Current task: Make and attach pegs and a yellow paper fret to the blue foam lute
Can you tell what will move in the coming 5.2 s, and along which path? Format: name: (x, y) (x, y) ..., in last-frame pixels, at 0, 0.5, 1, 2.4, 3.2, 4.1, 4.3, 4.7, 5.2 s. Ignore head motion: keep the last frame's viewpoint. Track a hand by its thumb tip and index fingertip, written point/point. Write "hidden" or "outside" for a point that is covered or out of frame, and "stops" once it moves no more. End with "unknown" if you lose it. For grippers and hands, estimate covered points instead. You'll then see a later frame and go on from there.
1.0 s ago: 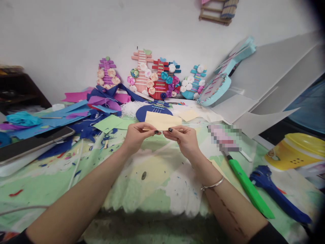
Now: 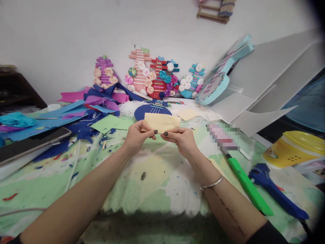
pale yellow paper piece: (162, 123) (162, 122) (163, 126) (162, 125) (158, 137) (155, 141) (155, 141) (153, 141) (152, 143)
left hand: (157, 131)/(149, 131) (156, 129)/(146, 121) (156, 131)/(151, 126) (151, 128)/(143, 127) (155, 147)/(152, 151) (150, 147)/(151, 152) (146, 148)/(151, 152) (146, 149)/(151, 151) (145, 148)/(147, 151)
right hand: (167, 133)/(167, 133) (166, 132)/(174, 125) (164, 138)/(165, 130) (166, 137)/(166, 131) (163, 145)/(168, 133) (162, 147)/(157, 149) (162, 147)/(157, 150) stops

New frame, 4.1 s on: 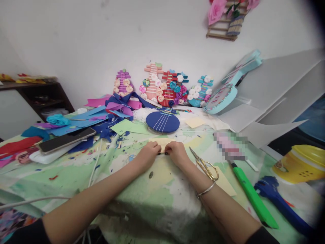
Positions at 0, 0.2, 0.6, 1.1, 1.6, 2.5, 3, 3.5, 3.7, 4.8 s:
left hand: (159, 150)/(159, 154) (155, 150)/(159, 154) (155, 152)/(159, 154) (154, 151)/(156, 153) (152, 151)/(153, 153) (153, 150)/(151, 151) (153, 150)/(150, 149) unknown
right hand: (169, 151)/(164, 153) (169, 151)/(164, 153) (167, 152)/(162, 153) (166, 151)/(163, 151) (171, 152)/(165, 153) (175, 151)/(169, 152) (176, 151)/(173, 151) (176, 151)/(174, 149) (176, 151)/(172, 151) (171, 151)/(170, 150)

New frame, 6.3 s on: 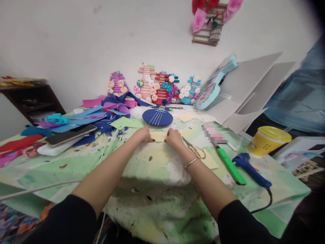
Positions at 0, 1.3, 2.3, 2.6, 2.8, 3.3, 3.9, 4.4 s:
left hand: (154, 142)/(148, 132) (156, 142)/(155, 145) (154, 140)/(154, 144) (154, 139)/(154, 142) (152, 138)/(154, 142) (151, 139)/(153, 141) (152, 141)/(149, 139) (152, 141)/(148, 140)
right hand: (168, 139)/(168, 135) (166, 142)/(164, 143) (163, 140)/(164, 143) (166, 140)/(164, 141) stops

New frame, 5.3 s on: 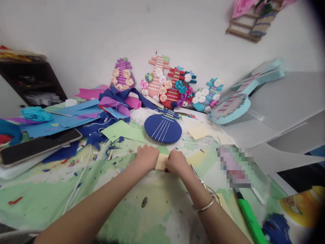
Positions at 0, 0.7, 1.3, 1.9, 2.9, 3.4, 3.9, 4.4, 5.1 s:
pale yellow paper piece: (161, 161) (162, 161) (191, 96) (174, 106) (184, 103) (183, 104) (186, 103) (189, 106) (183, 104)
left hand: (151, 161)/(154, 159) (152, 166)/(153, 155) (186, 100)/(184, 98) (172, 107)/(169, 110) (179, 109)/(174, 110) (173, 108)/(170, 107) (184, 113)/(175, 99) (181, 114)/(182, 112) (178, 110)/(172, 109)
right hand: (170, 165)/(170, 159) (169, 168)/(171, 159) (194, 111)/(196, 101) (175, 116)/(176, 110) (183, 114)/(184, 111) (183, 115)/(185, 113) (186, 115)/(190, 112) (189, 117)/(194, 116) (187, 109)/(189, 112)

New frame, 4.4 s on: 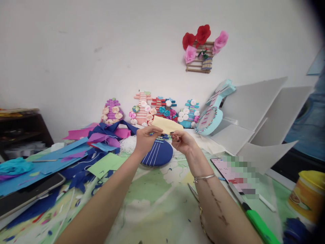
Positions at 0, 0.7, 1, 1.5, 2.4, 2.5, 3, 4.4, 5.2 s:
pale yellow paper piece: (167, 125) (161, 124) (160, 125) (160, 123) (164, 123) (163, 123) (162, 125) stops
left hand: (162, 133)/(162, 131) (159, 130)/(154, 130) (158, 130)/(153, 131) (157, 132)/(153, 127) (159, 130)/(157, 127) (158, 131)/(157, 128) (156, 131)/(154, 129) (157, 130)/(149, 128) (160, 132)/(158, 130)
right hand: (171, 135)/(174, 132) (166, 127)/(168, 130) (165, 128)/(168, 126) (165, 129)/(164, 127) (171, 128)/(171, 127) (171, 128)/(171, 128) (168, 129)/(169, 130) (168, 131)/(173, 128) (170, 132)/(171, 127)

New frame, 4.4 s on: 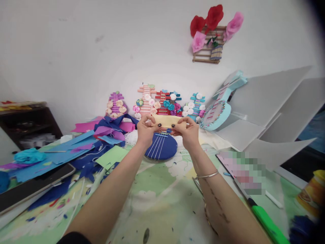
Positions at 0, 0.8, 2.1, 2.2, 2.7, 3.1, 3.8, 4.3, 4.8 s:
left hand: (163, 124)/(155, 122) (166, 126)/(165, 124) (165, 121)/(163, 120) (165, 121)/(163, 120) (163, 120)/(159, 116) (163, 120)/(161, 115) (164, 121)/(160, 119) (160, 120)/(155, 120) (161, 119)/(155, 121)
right hand: (174, 125)/(179, 123) (176, 126)/(177, 121) (176, 121)/(178, 122) (175, 121)/(178, 122) (173, 122)/(173, 122) (175, 123)/(174, 121) (179, 120)/(179, 121) (175, 121)/(176, 122) (173, 122)/(173, 121)

